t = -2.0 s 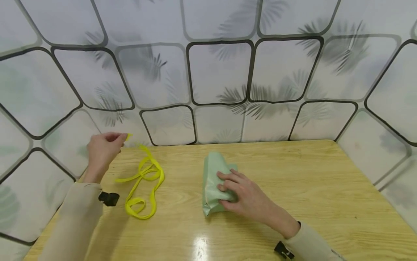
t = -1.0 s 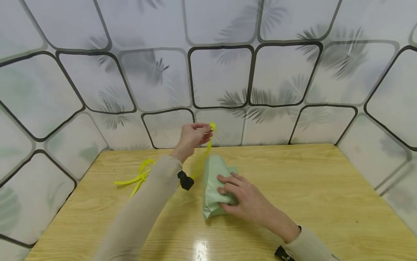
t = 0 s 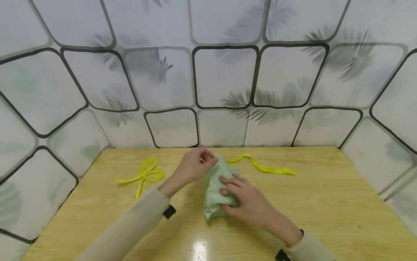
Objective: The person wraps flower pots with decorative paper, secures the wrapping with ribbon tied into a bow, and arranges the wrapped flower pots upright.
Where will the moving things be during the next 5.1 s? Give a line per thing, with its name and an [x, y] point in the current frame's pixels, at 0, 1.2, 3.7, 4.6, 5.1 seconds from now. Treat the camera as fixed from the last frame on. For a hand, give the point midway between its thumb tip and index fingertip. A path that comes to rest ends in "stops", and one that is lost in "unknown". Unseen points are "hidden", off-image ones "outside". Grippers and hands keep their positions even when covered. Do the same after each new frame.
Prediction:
yellow ribbon: [151, 175] [151, 175] hidden [190, 180] [213, 176]
left hand: [218, 160] [223, 205] [228, 199] stops

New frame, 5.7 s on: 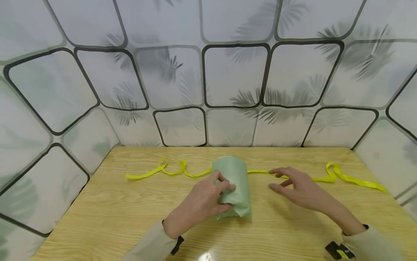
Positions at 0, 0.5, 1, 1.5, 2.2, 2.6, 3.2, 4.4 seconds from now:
flower pot wrapped in green paper: [233, 185] [232, 187] [231, 186] [231, 186] [236, 182] [241, 178] [247, 170] [262, 175]
yellow ribbon: [254, 172] [254, 172] [254, 172] [254, 172] [254, 172] [254, 172] [254, 172] [215, 157]
left hand: [234, 199] [226, 188] [222, 188] [221, 187] [229, 177] [231, 168] [225, 167] [210, 163]
right hand: [270, 179] [235, 194] [236, 196] [239, 198] [243, 170] [249, 162] [255, 162] [278, 165]

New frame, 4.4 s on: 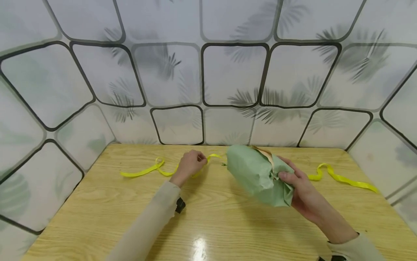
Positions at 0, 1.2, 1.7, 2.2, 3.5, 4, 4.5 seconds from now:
flower pot wrapped in green paper: [259, 175] [231, 168] stops
yellow ribbon: [212, 156] [274, 173] [274, 173] [274, 173] [209, 180] [210, 181] [213, 176]
left hand: [207, 161] [220, 169] [221, 171] [214, 169] [176, 158] [195, 147] [229, 147]
right hand: [275, 165] [232, 171] [232, 176] [229, 180] stops

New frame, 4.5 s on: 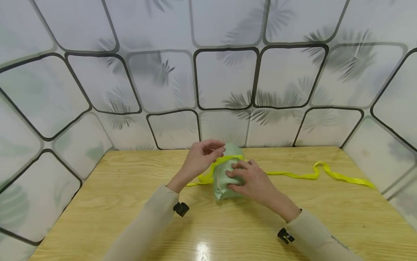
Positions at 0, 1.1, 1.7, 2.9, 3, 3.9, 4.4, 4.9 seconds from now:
yellow ribbon: [210, 178] [222, 159] [229, 161] [246, 159] [246, 159] [247, 168] [245, 167] [233, 164]
left hand: [224, 149] [229, 187] [234, 182] stops
right hand: [227, 181] [240, 160] [243, 162] [277, 166] [280, 166] [294, 177] [263, 172] [239, 166]

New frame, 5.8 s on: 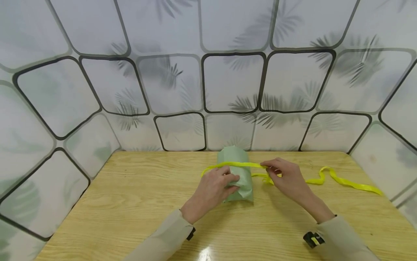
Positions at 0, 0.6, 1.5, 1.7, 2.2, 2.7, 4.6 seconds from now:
yellow ribbon: [240, 165] [247, 166] [255, 173] [256, 175] stops
right hand: [264, 167] [280, 168] [280, 185] [285, 190] [291, 187] [301, 195] [326, 162]

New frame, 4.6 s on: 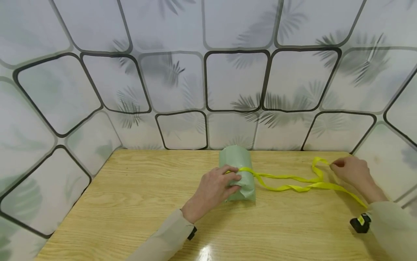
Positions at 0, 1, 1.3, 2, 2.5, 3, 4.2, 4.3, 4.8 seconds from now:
yellow ribbon: [258, 175] [257, 175] [257, 175] [249, 168] [247, 167] [248, 167] [239, 157] [239, 157] [236, 160]
left hand: [241, 185] [241, 184] [241, 184] [241, 184] [241, 184] [240, 183] [237, 182] [235, 181] [223, 165]
right hand: [329, 162] [270, 152] [264, 144] [223, 137] [242, 160] [256, 174] [241, 183] stops

